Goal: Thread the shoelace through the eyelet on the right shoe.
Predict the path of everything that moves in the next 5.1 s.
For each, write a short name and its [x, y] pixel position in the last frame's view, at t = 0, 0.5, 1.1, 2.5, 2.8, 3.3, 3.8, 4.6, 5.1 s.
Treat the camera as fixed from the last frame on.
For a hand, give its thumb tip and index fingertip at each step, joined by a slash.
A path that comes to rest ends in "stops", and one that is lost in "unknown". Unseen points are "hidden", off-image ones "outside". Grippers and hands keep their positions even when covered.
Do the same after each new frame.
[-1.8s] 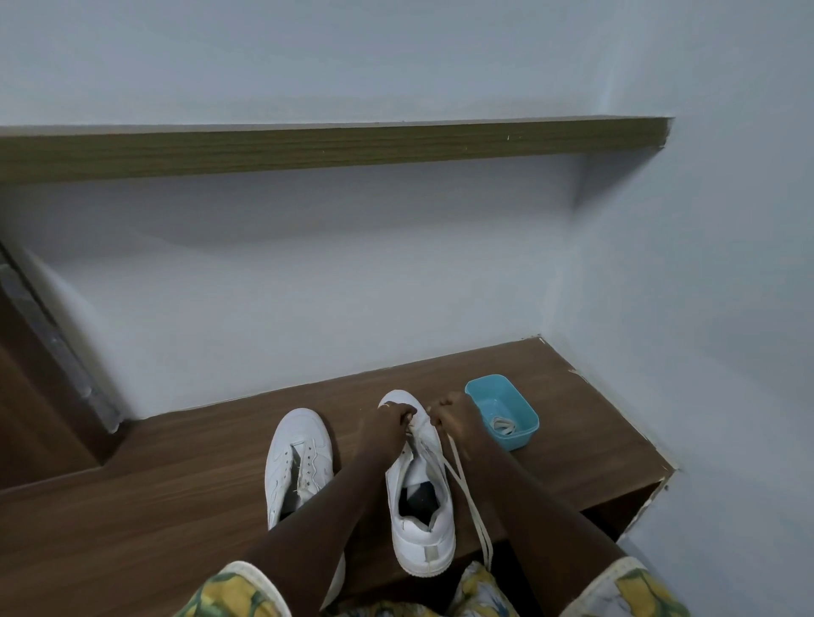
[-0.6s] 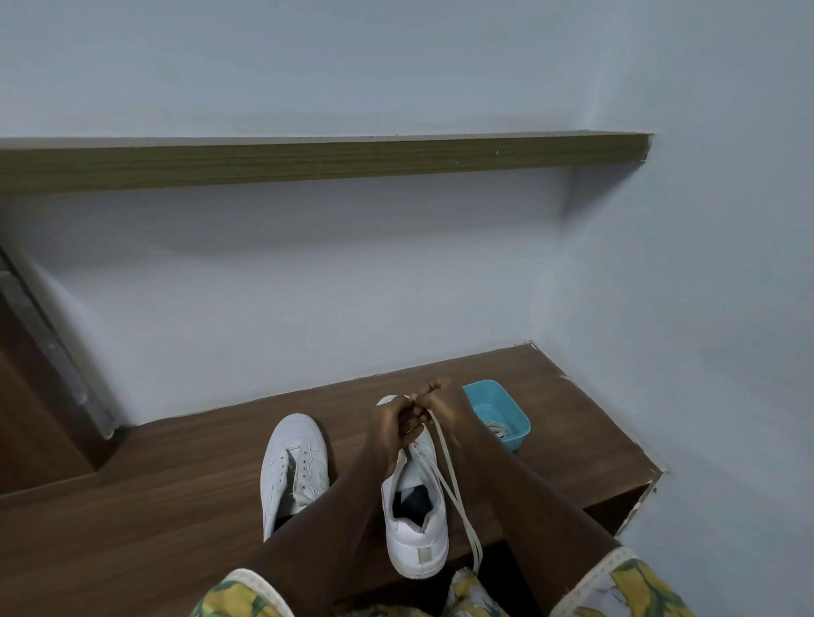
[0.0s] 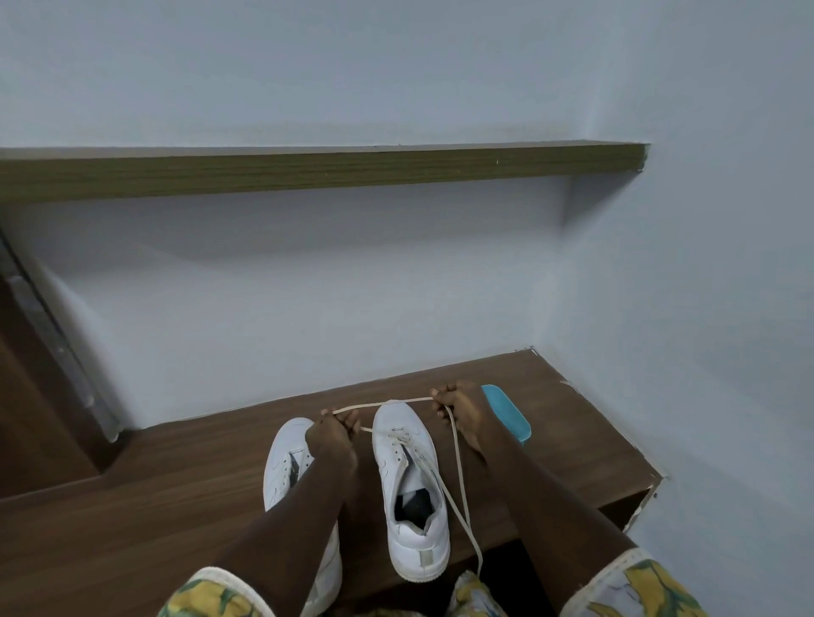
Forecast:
white shoelace: [450, 420] [447, 454] [392, 403] [441, 420] [436, 450] [418, 426] [426, 421] [402, 438] [402, 447]
left hand: [327, 409]/[340, 409] [407, 404]/[418, 414] [329, 413]/[340, 425] [397, 401]/[413, 401] [394, 447]/[383, 462] [386, 445]/[381, 459] [383, 449]/[378, 465] [370, 455]/[379, 459] [349, 439]/[355, 443]
right hand: [431, 395]/[437, 398] [414, 408]/[418, 408] [447, 382]/[450, 380] [467, 361]/[459, 357] [425, 393]/[420, 403] [406, 445]/[408, 448] [402, 435]/[398, 447] [399, 447]/[413, 435] [429, 475]/[429, 464]

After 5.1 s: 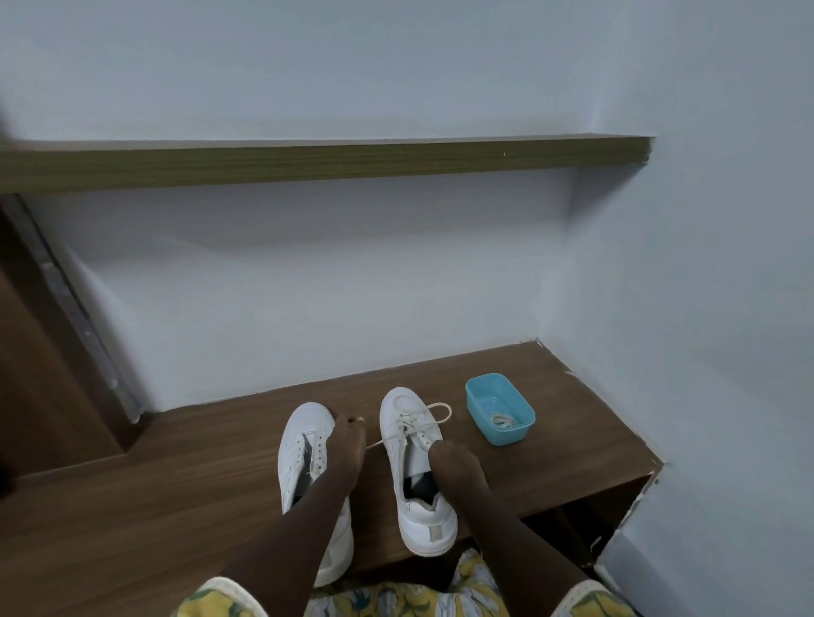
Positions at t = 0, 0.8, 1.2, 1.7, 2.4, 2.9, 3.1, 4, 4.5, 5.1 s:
white shoelace: [410, 430] [380, 437] [416, 426] [371, 429] [406, 431] [374, 438] [371, 439] [407, 432] stops
left hand: [360, 421]/[365, 425] [316, 428]/[308, 423] [394, 432]/[398, 428] [300, 421]/[303, 427] [396, 428]/[398, 425] [344, 433]/[344, 434] [332, 428]/[334, 428] [382, 432]/[390, 432] [386, 442]/[383, 449] [397, 434]/[403, 445]
right hand: [436, 456]/[435, 446] [435, 454]/[430, 442] [437, 455]/[433, 448] [435, 453]/[433, 446] [434, 455]/[432, 447] [433, 453]/[431, 445] [433, 452]/[431, 444] [426, 425]/[414, 420] [431, 430]/[416, 428] [425, 442]/[428, 434]

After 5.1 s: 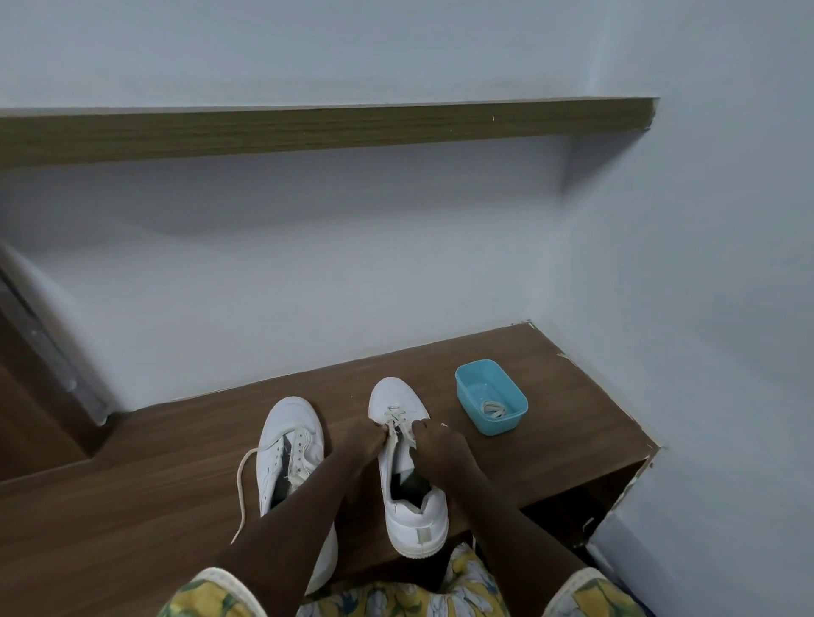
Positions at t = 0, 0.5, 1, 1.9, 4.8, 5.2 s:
white shoelace: [396, 429] [396, 428] [399, 425] [414, 443] [457, 396] [463, 425]
left hand: [383, 429]/[389, 440] [380, 429]/[382, 435] [371, 424]/[385, 422] [389, 410]/[402, 409] [451, 441]/[430, 442] [452, 373]/[451, 373]
right hand: [413, 437]/[416, 427] [408, 429]/[427, 441] [433, 438]/[433, 438] [429, 427]/[435, 429] [468, 336]/[471, 337] [431, 363]/[439, 371]

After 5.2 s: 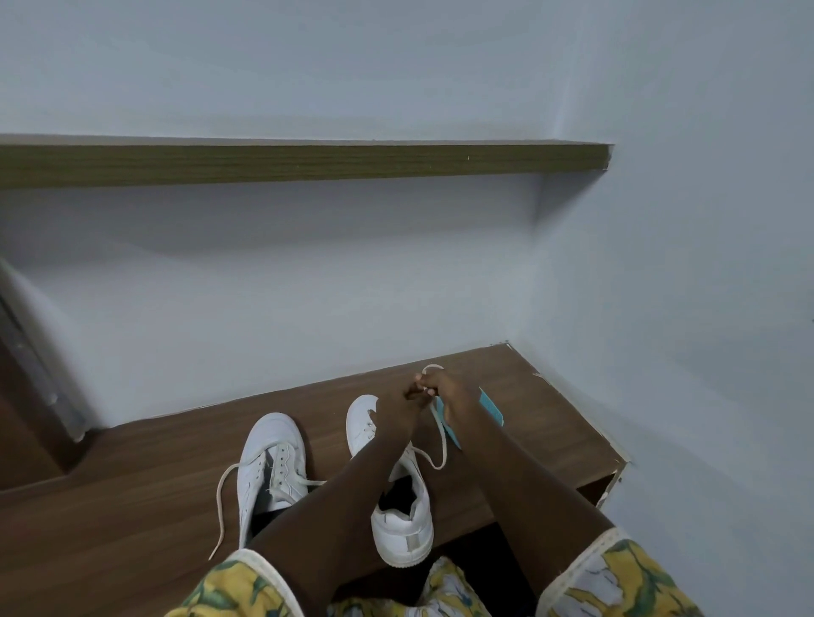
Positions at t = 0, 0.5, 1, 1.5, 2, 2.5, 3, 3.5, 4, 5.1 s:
white shoelace: [440, 439] [436, 430] [437, 439] [422, 460] [370, 443] [365, 446] [365, 446] [350, 455] [335, 466] [368, 448]
left hand: [430, 389]/[430, 389] [437, 446]/[424, 450] [415, 450]/[391, 417] [375, 445]/[370, 467] [349, 454]/[357, 465] [351, 450]/[357, 465] [355, 452]/[361, 467] [325, 432]/[334, 438] [302, 464]/[304, 479] [355, 458]/[349, 467]
right hand: [411, 379]/[418, 386] [433, 349]/[438, 354] [438, 333]/[435, 325] [412, 411]/[404, 412] [379, 435]/[377, 438] [373, 441]/[373, 447] [373, 434]/[372, 433] [375, 459]/[405, 452] [398, 466]/[406, 458] [406, 464]/[410, 441]

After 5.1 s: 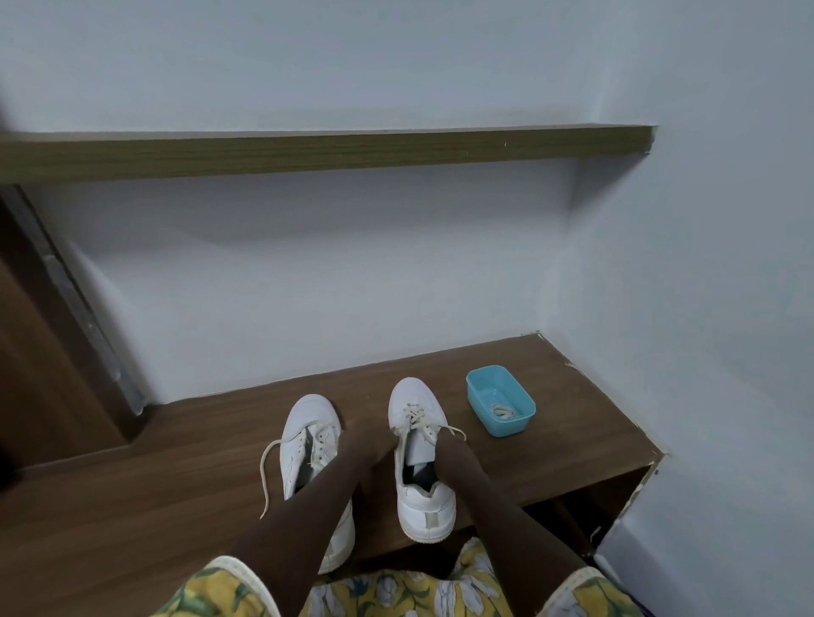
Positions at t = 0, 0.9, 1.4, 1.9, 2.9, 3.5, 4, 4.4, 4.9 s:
white shoelace: [402, 429] [405, 424] [395, 433] [338, 448] [389, 413] [380, 478] [390, 401] [397, 446] [381, 432]
left hand: [389, 438]/[384, 446] [393, 429]/[390, 437] [365, 451]/[366, 443] [400, 430]/[410, 447] [367, 396]/[355, 392] [389, 358]/[393, 337] [387, 344]/[380, 325] [389, 353]/[383, 330] [382, 330]/[371, 319]
right hand: [439, 445]/[442, 424] [436, 447]/[448, 419] [439, 444]/[445, 423] [438, 448]/[445, 429] [439, 442]/[447, 425] [394, 373]/[393, 375] [399, 417]/[403, 416] [384, 371]/[375, 370] [385, 458]/[392, 452]

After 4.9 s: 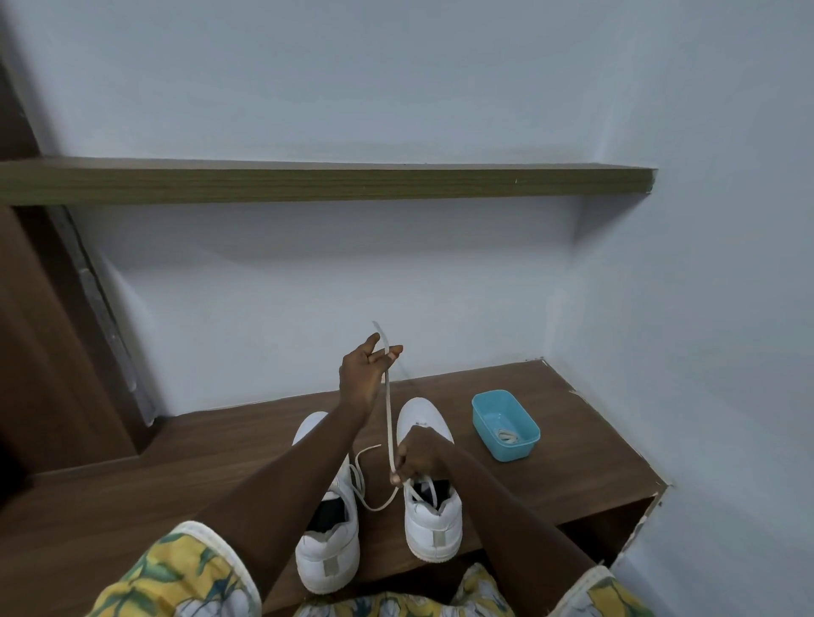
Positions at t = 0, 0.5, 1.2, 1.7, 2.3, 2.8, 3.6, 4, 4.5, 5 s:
white shoelace: [390, 452] [378, 452] [381, 464] [398, 479] [398, 485] [397, 487] [367, 470] stops
left hand: [395, 351]/[384, 340] [386, 341]/[392, 333] [396, 349]/[400, 351] [408, 392]/[416, 396] [406, 412]/[414, 413] [424, 414]/[425, 422] [424, 438]/[430, 438] [431, 440]/[432, 445] [431, 438]/[430, 447] [431, 441]/[434, 437]
right hand: [393, 477]/[399, 472] [386, 474]/[390, 473] [414, 417]/[409, 415] [416, 389]/[416, 395] [425, 403]/[426, 396] [431, 413]/[433, 413] [447, 441]/[446, 441] [449, 446]/[448, 439] [449, 451]/[448, 441] [444, 447]/[440, 450]

